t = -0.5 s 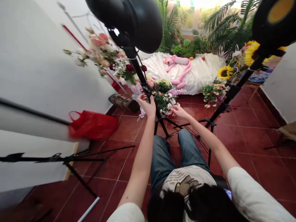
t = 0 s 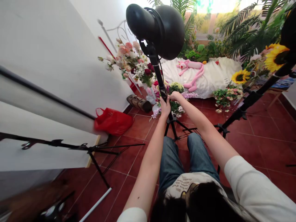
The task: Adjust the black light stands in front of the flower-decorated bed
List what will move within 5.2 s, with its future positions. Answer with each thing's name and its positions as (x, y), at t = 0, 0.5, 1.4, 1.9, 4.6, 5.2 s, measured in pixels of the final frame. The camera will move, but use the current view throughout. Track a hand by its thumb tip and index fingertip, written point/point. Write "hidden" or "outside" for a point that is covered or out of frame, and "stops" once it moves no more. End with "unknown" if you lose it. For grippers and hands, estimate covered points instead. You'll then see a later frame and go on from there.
black light stand with dome reflector lamp: (161, 86) (162, 88) (162, 90) (159, 83) (160, 79) (159, 79)

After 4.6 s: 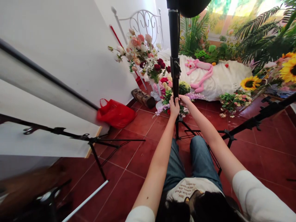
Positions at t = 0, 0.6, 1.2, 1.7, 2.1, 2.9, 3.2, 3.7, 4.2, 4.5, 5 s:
black light stand with dome reflector lamp: (175, 77) (175, 78) (175, 77) (181, 81) stops
black light stand with yellow LED lamp: (268, 111) (268, 111) (268, 111) (268, 111) (269, 108) (272, 108) (273, 105) (294, 92) (286, 94) stops
left hand: (176, 97)/(178, 96) (177, 97)/(177, 96) (176, 98)/(175, 96) (234, 113)/(235, 113) (264, 116)/(260, 117) (266, 119)/(261, 112) (259, 118)/(257, 111) (263, 114)/(259, 116) stops
right hand: (174, 95)/(176, 97) (178, 92)/(182, 97) (199, 112)/(200, 113) (254, 128)/(251, 130) (258, 124)/(254, 131) (259, 116)/(274, 109) (257, 102)/(262, 101) (275, 86)/(277, 88) (276, 107)/(281, 104) (252, 129)/(255, 129) (254, 123)/(255, 132)

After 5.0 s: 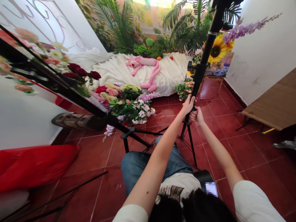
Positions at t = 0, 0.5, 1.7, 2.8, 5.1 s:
black light stand with dome reflector lamp: (70, 94) (70, 94) (70, 94) (54, 90) (27, 82)
black light stand with yellow LED lamp: (198, 75) (198, 75) (200, 76) (194, 81) (184, 91)
left hand: (195, 95)/(196, 98) (194, 95)/(195, 100) (193, 103)/(193, 100) (85, 106)/(103, 108) (85, 108)/(104, 111)
right hand: (194, 106)/(197, 114) (194, 109)/(201, 113) (190, 106)/(196, 114) (183, 108)/(183, 115) (47, 90)/(62, 73)

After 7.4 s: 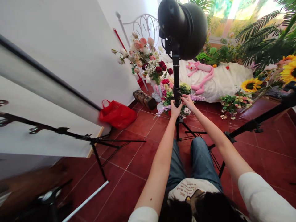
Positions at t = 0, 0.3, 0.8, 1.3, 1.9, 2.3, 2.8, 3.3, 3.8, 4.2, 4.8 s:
black light stand with yellow LED lamp: (277, 109) (277, 109) (277, 109) (277, 109) (277, 109) (277, 109) (277, 109) (277, 109) outside outside outside
left hand: (182, 104)/(176, 103) (182, 103)/(176, 103) (183, 103)/(176, 103) (182, 103)/(176, 103) (182, 106)/(176, 104) (182, 105)/(176, 103) (183, 111)/(178, 109) (246, 117)/(244, 114) (267, 112)/(261, 119) (269, 113)/(261, 120) (269, 113)/(260, 121)
right hand: (180, 97)/(183, 96) (179, 98)/(182, 96) (178, 98)/(178, 97) (179, 92)/(177, 97) (181, 95)/(183, 98) (184, 98)/(185, 101) (228, 125)/(228, 125) (255, 131)/(251, 131) (255, 125)/(255, 129) (261, 132)/(256, 134) (278, 89)/outside

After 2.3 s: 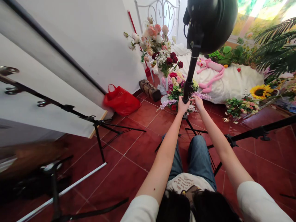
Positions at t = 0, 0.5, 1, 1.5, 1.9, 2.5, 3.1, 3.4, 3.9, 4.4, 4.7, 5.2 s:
black light stand with yellow LED lamp: (282, 123) (282, 123) (282, 123) outside outside outside outside (295, 121) (289, 123) (293, 124) (292, 125) (289, 124)
left hand: (189, 102)/(184, 99) (190, 107)/(185, 104) (253, 123)/(252, 120) (278, 121)/(269, 128) (279, 123)/(268, 129) (280, 123)/(268, 130) (268, 130)/(267, 123) (264, 129)/(264, 127) (275, 130)/(267, 129) (280, 131)/(265, 130) (282, 132)/(266, 130) (279, 131)/(265, 130)
right hand: (193, 95)/(193, 98) (233, 129)/(233, 128) (260, 139)/(255, 139) (262, 133)/(261, 136) (266, 141)/(260, 142) (295, 100)/outside (272, 111)/(283, 107) (271, 111)/(281, 107) (276, 133)/(278, 136) (266, 133)/(258, 140) (267, 133)/(257, 139) (255, 137)/(261, 141)

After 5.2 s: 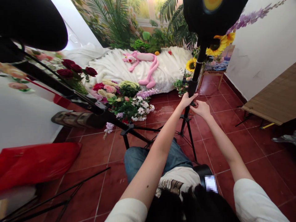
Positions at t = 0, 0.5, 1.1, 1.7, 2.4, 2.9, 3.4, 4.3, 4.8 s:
black light stand with dome reflector lamp: (85, 102) (85, 102) (85, 102) (64, 99) (62, 96) (59, 98) (56, 98) (11, 86) (3, 85)
left hand: (200, 94)/(193, 98) (199, 94)/(195, 96) (149, 107)/(149, 107) (104, 106)/(101, 108) (107, 109)/(103, 109) (107, 109)/(103, 109) (107, 109)/(103, 109) (100, 112)/(103, 108) (98, 112)/(103, 110)
right hand: (191, 107)/(196, 108) (187, 103)/(192, 109) (188, 103)/(194, 107) (186, 104)/(189, 112) (104, 101)/(114, 108) (106, 103)/(111, 107) unknown

